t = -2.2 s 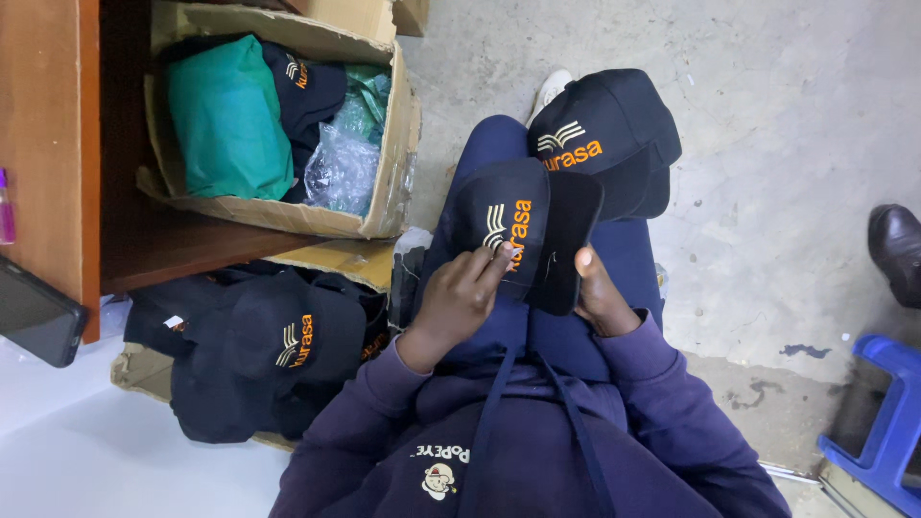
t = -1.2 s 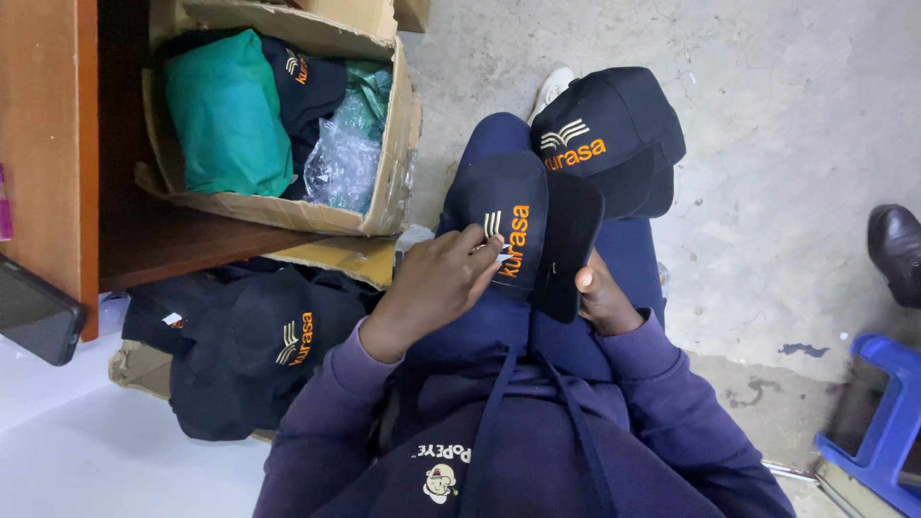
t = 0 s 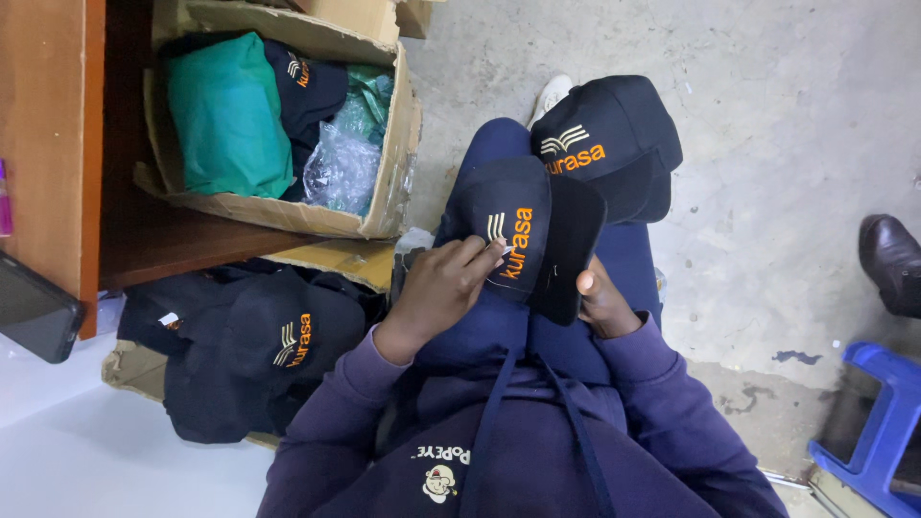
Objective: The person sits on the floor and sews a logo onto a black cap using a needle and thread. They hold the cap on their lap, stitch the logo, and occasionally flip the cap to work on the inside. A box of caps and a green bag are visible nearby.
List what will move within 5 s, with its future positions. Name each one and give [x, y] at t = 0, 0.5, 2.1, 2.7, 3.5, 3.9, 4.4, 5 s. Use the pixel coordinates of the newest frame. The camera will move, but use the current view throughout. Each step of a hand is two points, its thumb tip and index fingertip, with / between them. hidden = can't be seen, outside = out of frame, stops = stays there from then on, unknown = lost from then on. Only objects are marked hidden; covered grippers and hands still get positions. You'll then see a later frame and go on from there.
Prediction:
black cap with kurasa logo: [527, 235] [517, 230] [516, 234] [664, 236] [552, 228] [553, 222] [562, 222] [560, 226]
pink thread snips: [502, 252] [502, 260] [451, 236] [191, 149] [23, 225] stops
purple lighter: [4, 200] [4, 200] [4, 200] [4, 200] [146, 181] [475, 277] [469, 267] hidden
left hand: [495, 272]/[503, 261] [508, 278]/[505, 262] [460, 255]/[456, 227] [236, 158]/[222, 149] [204, 211]/[230, 203] [492, 260]/[513, 293] [496, 252]/[500, 284] [495, 258]/[498, 286]
right hand: [586, 280]/[540, 227] [576, 315]/[545, 230] [583, 304]/[549, 239] [681, 350]/[679, 274] [587, 139]/[559, 225] [567, 151]/[550, 231] [579, 160]/[574, 211] [583, 181]/[583, 222]

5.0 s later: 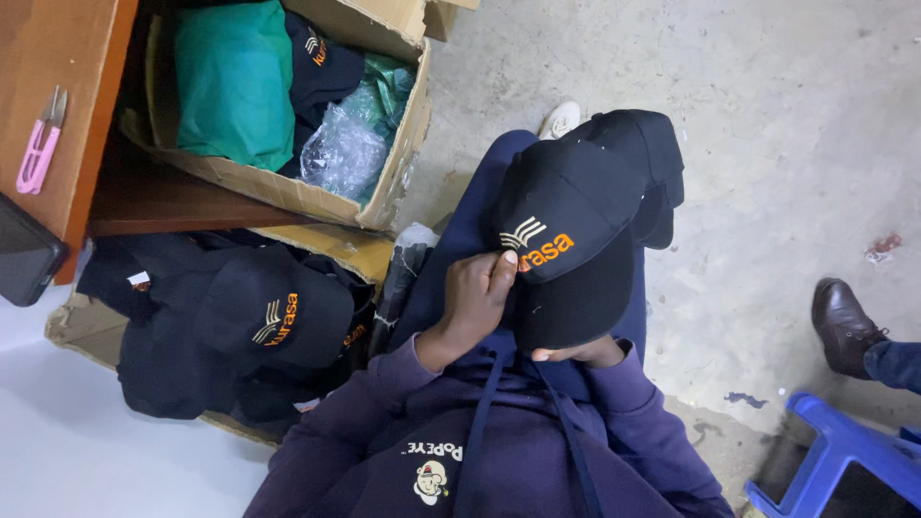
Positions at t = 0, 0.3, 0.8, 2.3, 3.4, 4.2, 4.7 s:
black cap with kurasa logo: [567, 242] [558, 245] [546, 249] [571, 237] [577, 234] [559, 245] [578, 211]
purple lighter: hidden hidden hidden hidden hidden [441, 190] [559, 304]
left hand: [511, 262]/[507, 290] [509, 263]/[503, 295] [504, 260]/[494, 294] [508, 238]/[492, 274] [502, 229]/[490, 258] [454, 205]/[460, 199] [574, 350]/[558, 297]
right hand: [596, 202]/[589, 241] [588, 211]/[583, 246] [591, 220]/[588, 250] [580, 267]/[578, 279] [582, 284]/[579, 285] [566, 271]/[563, 265] [556, 273]/[553, 265]

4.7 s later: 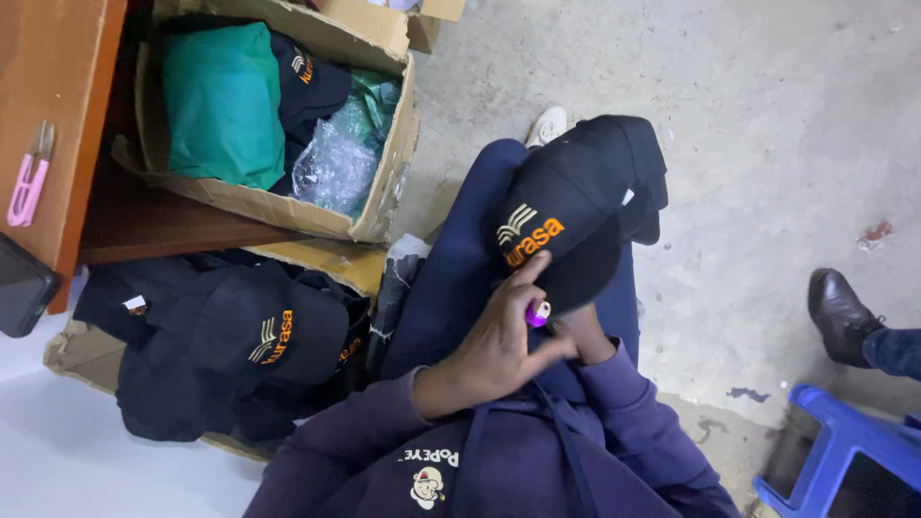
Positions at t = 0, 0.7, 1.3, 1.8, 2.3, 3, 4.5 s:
black cap with kurasa logo: [561, 219] [493, 277] [484, 285] [494, 284] [503, 315] [501, 320] [520, 294]
purple lighter: [537, 312] [447, 259] [388, 224] [396, 242] [414, 251] hidden [417, 287]
left hand: [562, 357]/[543, 305] [416, 251]/[420, 239] [417, 259]/[419, 233] [436, 268]/[427, 241] [445, 291]/[448, 265] [439, 283]/[448, 256] [451, 315]/[432, 284]
right hand: [545, 281]/[542, 273] [555, 276]/[573, 243] [556, 273]/[562, 249] [531, 317]/[545, 262] [520, 297]/[537, 267] [523, 324]/[530, 302] [547, 320]/[549, 294]

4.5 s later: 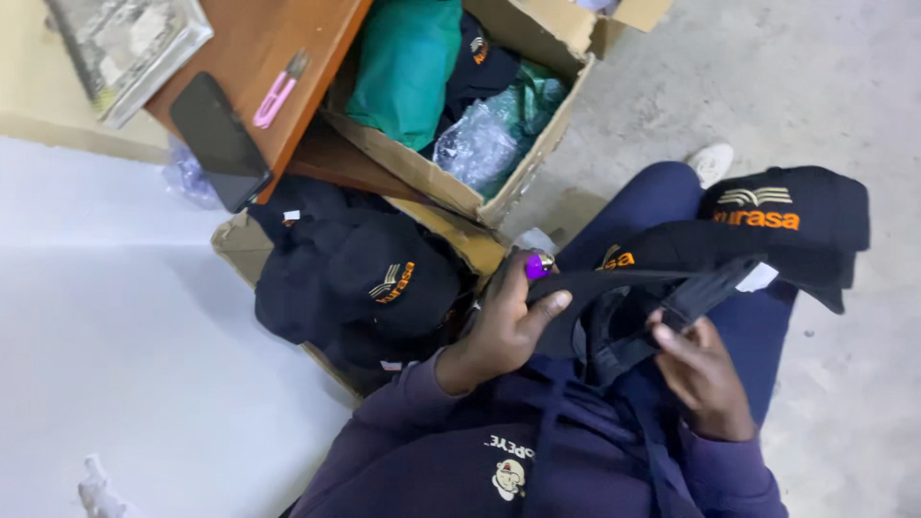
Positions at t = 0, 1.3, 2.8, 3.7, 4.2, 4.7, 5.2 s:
black cap with kurasa logo: [640, 299] [287, 293] stops
black cap with kurasa logo: [786, 223] [786, 223] [720, 283] [687, 253] [693, 256] [682, 255] [682, 252]
pink thread snips: [279, 92] hidden [653, 332] [649, 282] [647, 255] stops
purple lighter: [537, 266] [252, 10] stops
left hand: [564, 301]/[551, 267] [301, 101]/[243, 84] [656, 342]/[674, 322] [697, 329]/[715, 297] [628, 279]/[642, 245] [631, 281]/[640, 253] [631, 277]/[641, 255]
right hand: [648, 339]/[656, 313] [659, 298]/[657, 292] [683, 357]/[782, 289] [665, 347]/[652, 307] [744, 309]/[703, 263] [738, 330]/[703, 277] [745, 319]/[705, 270]

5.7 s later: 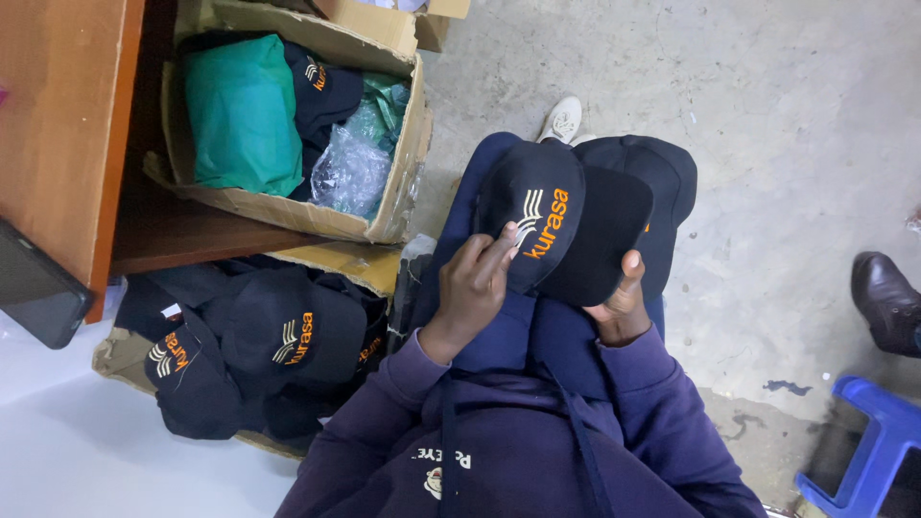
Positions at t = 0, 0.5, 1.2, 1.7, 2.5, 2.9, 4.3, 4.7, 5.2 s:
black cap with kurasa logo: [561, 222] [559, 224] [560, 227] [560, 228] [558, 227] [557, 228] [543, 213] [538, 222] [536, 225]
pink thread snips: [518, 236] [519, 235] [523, 238] [524, 239] [523, 236] [522, 237] [510, 237] [505, 249] [499, 253]
left hand: [515, 257]/[518, 238] [515, 257]/[518, 233] [520, 261]/[524, 239] [513, 259]/[526, 249] [521, 260]/[525, 238] [521, 259]/[525, 237] [513, 256]/[521, 231] [508, 271]/[516, 246] [502, 274]/[509, 252]
right hand: [634, 264]/[590, 231] [632, 268]/[587, 234] [621, 285]/[579, 249] [623, 286]/[580, 252] [616, 285]/[583, 252] [608, 288]/[578, 250] [613, 231]/[574, 214] [605, 244]/[561, 233] [605, 244]/[556, 234]

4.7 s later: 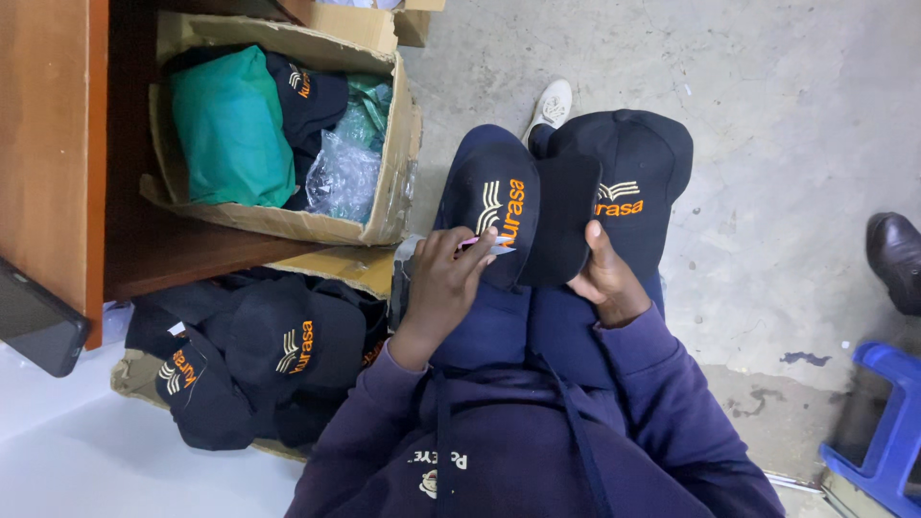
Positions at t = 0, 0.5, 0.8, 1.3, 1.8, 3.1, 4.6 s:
left hand: [493, 266]/[498, 240] [487, 269]/[492, 246] [490, 270]/[493, 246] [493, 268]/[497, 245] [489, 260]/[501, 244] [490, 255]/[496, 230] [491, 247]/[502, 231]
right hand: [593, 229]/[548, 222] [593, 229]/[543, 224] [593, 229]/[544, 221] [598, 224]/[545, 223] [602, 222]/[548, 216] [588, 255]/[548, 222] [581, 252]/[539, 208]

